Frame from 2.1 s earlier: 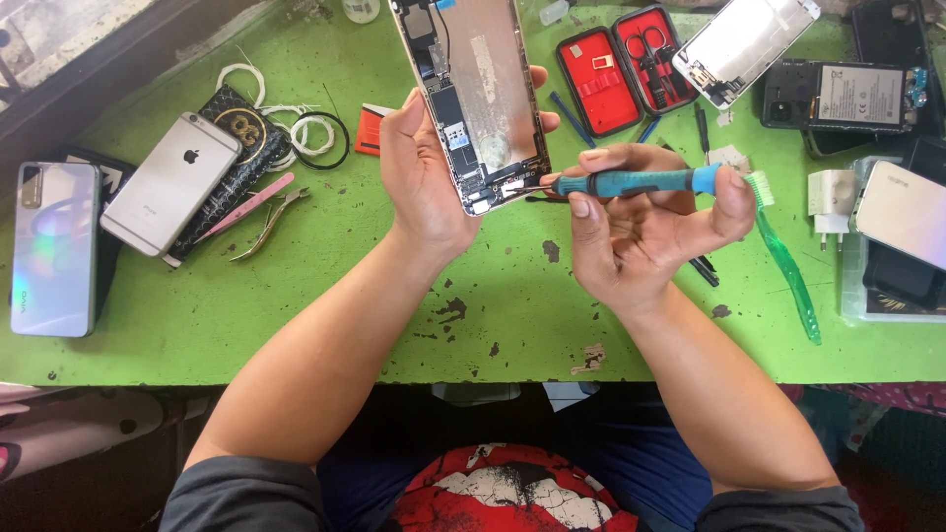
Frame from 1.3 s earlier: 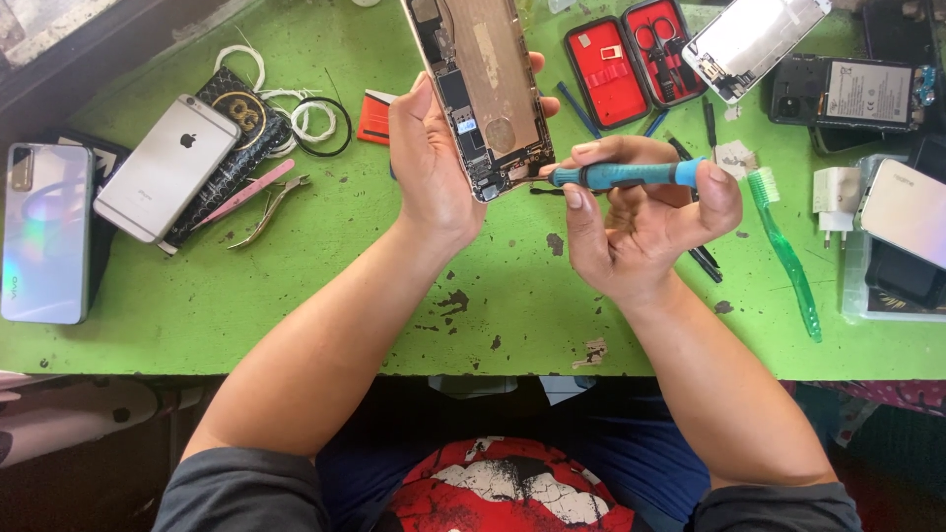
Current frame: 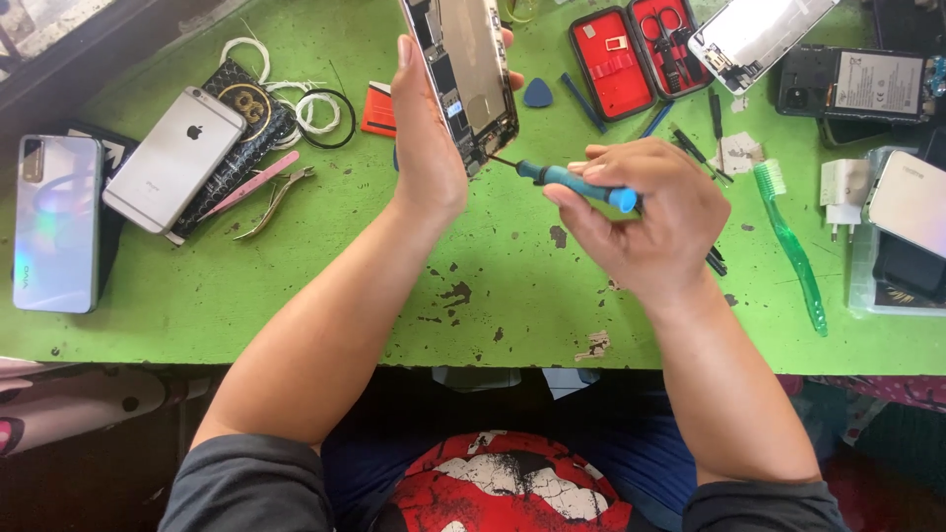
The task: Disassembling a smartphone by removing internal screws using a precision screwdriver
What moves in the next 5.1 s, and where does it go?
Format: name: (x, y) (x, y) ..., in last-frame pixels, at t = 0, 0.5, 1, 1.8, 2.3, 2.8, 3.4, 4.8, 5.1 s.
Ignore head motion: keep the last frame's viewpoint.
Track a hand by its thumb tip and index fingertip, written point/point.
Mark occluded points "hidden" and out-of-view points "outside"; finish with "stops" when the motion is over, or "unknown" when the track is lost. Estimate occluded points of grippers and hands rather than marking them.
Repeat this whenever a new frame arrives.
opened smartphone chassis: (461, 62) (453, 55) (450, 47) (457, 61) (474, 77) (478, 82) (472, 70) (477, 76) (478, 78)
teal precision screwdriver: (573, 182) (565, 169) (557, 175) (589, 157) (605, 151) (608, 151) (665, 113) (651, 128) (649, 131)
left hand: (405, 45)/(486, 20) (400, 38)/(465, 12) (398, 38)/outside (396, 44)/(483, 18) (413, 62)/(504, 44) (413, 61)/(505, 43) (412, 58)/(507, 33) stops
right hand: (553, 188)/(596, 169) (560, 175)/(576, 163) (543, 180)/(558, 176) (565, 162)/(665, 123) (560, 165)/(673, 128) (564, 164)/(679, 126) (613, 128)/(770, 83) (606, 136)/(739, 99) (601, 139)/(731, 103)

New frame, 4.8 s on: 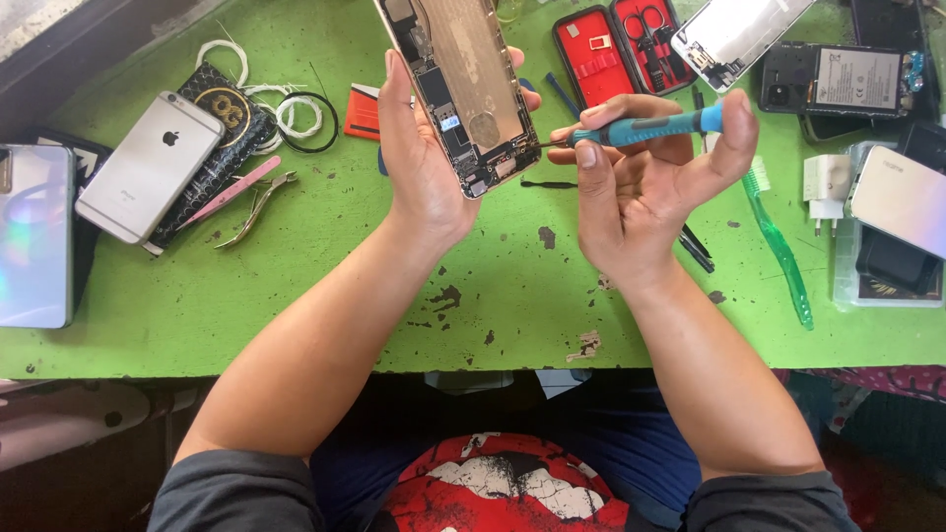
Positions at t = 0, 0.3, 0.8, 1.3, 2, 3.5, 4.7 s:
opened smartphone chassis: (461, 78) (462, 80) (459, 82) (464, 79) (457, 73) (454, 75) (494, 102)
teal precision screwdriver: (639, 130) (636, 133) (611, 136) (588, 158) (581, 155) (578, 161) (633, 154)
left hand: (394, 62)/(492, 35) (393, 65)/(491, 33) (390, 65)/(485, 34) (423, 67)/(471, 27) (412, 55)/(461, 22) (400, 48)/(480, 36) (422, 72)/(519, 53)
right hand: (593, 138)/(726, 101) (588, 141)/(718, 104) (614, 139)/(687, 112) (592, 156)/(608, 156) (572, 157)/(584, 153) (566, 159)/(593, 167) (629, 160)/(706, 137)

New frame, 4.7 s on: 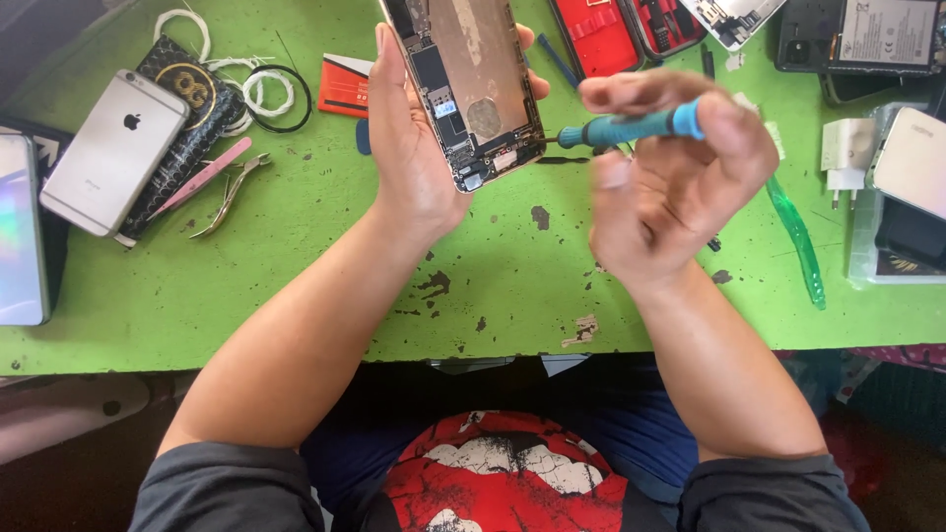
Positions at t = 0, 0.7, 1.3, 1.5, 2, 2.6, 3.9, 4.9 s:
opened smartphone chassis: (467, 71) (469, 73) (466, 76) (466, 77) (470, 77) (472, 76) (478, 93) (494, 83)
teal precision screwdriver: (624, 129) (623, 120) (638, 120) (635, 123) (603, 144) (620, 119) (653, 79) (626, 80)
left hand: (381, 38)/(495, 12) (383, 36)/(498, 19) (380, 32)/(502, 25) (382, 32)/(504, 23) (390, 40)/(504, 23) (387, 39)/(508, 31) (384, 48)/(512, 24) (431, 39)/(551, 43)
right hand: (621, 135)/(708, 109) (600, 128)/(706, 97) (612, 121)/(734, 105) (611, 126)/(727, 110) (598, 144)/(673, 126) (601, 126)/(696, 105) (647, 85)/(770, 28) (644, 65)/(733, 7)

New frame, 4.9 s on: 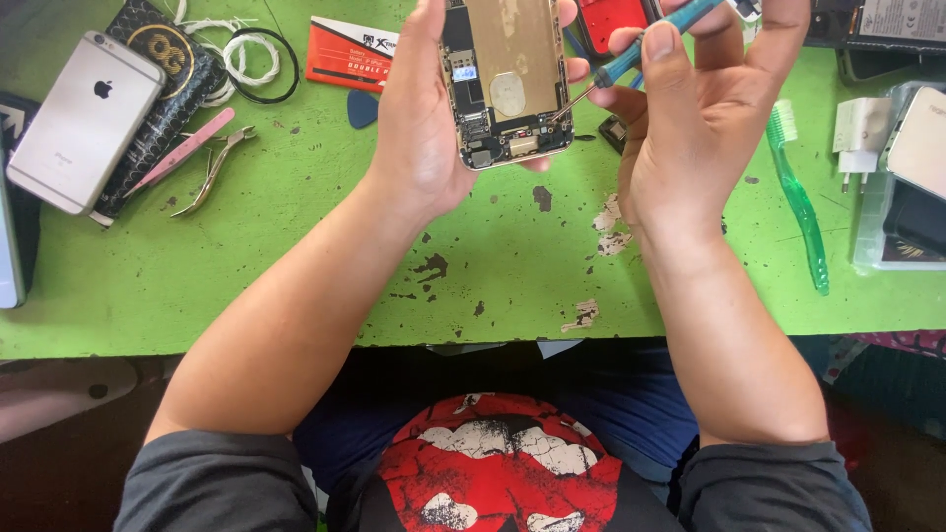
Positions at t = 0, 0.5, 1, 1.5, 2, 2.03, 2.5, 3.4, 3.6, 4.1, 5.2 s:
opened smartphone chassis: (504, 49) (526, 17) outside outside outside outside outside outside outside (549, 10) outside
teal precision screwdriver: (643, 50) (707, 21) (549, 168) (584, 151) (584, 151) (584, 151) (679, 4) outside outside outside (771, 4)
left hand: outside/(566, 5) (539, 75)/outside (485, 8)/outside (503, 40)/outside (489, 4)/outside outside outside (481, 10)/outside (500, 19)/outside (570, 75)/(573, 37) (572, 70)/(566, 59)
right hand: (664, 33)/outside (757, 11)/outside (507, 163)/(500, 124) (495, 426)/(461, 411) (564, 285)/(542, 251) (567, 255)/(546, 221) (662, 16)/(644, 36) outside outside outside (703, 14)/outside

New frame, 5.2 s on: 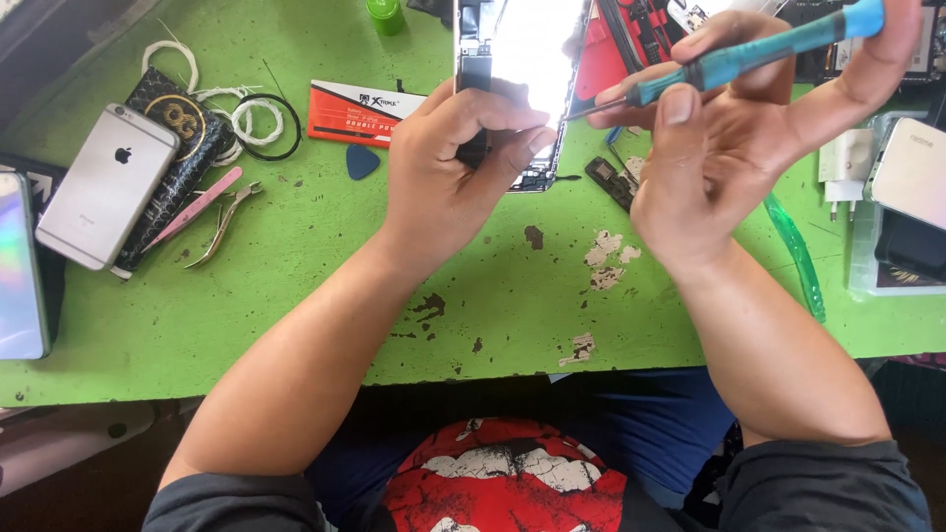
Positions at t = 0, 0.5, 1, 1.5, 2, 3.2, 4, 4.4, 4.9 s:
opened smartphone chassis: (519, 66) (519, 63) (520, 57) (525, 50) (521, 51) (483, 19) (488, 29) (509, 53) (561, 94)
teal precision screwdriver: (732, 62) (717, 88) (711, 88) (712, 85) (708, 88) (683, 102) (663, 129) (709, 115) (697, 107)
left hand: (544, 134)/(537, 126) (546, 137)/(537, 127) (545, 139)/(535, 130) (544, 136)/(535, 129) (548, 137)/(536, 124) (481, 154)/outside (508, 168)/outside (526, 178)/(497, 30) (560, 212)/(559, 71)
right hand: (670, 71)/outside (651, 85)/(850, 19) (648, 99)/(862, 58) (642, 94)/(870, 55) (638, 103)/(870, 61) (635, 111)/(847, 67) (613, 128)/(791, 119) (658, 112)/(865, 109) (652, 107)/(850, 108)

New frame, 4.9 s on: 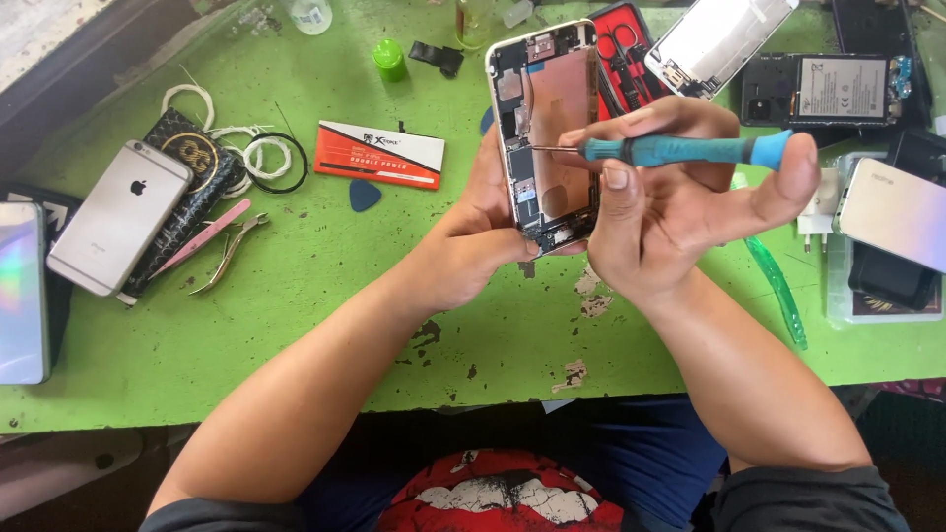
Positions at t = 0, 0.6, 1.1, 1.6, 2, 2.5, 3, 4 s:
teal precision screwdriver: (665, 151) (661, 150) (656, 148) (641, 154) (638, 157) (632, 157) stops
left hand: (548, 243)/(545, 117) (544, 251)/(539, 111) (545, 252)/(536, 110) (550, 235)/(529, 105) (544, 227)/(522, 101) (541, 221)/(519, 102) stops
right hand: (628, 149)/(791, 155) (621, 150)/(782, 154) (620, 151)/(773, 150) (648, 167)/(754, 156) (626, 154)/(673, 143) (628, 157)/(667, 148) (615, 169)/(664, 158) (588, 178)/(661, 154)

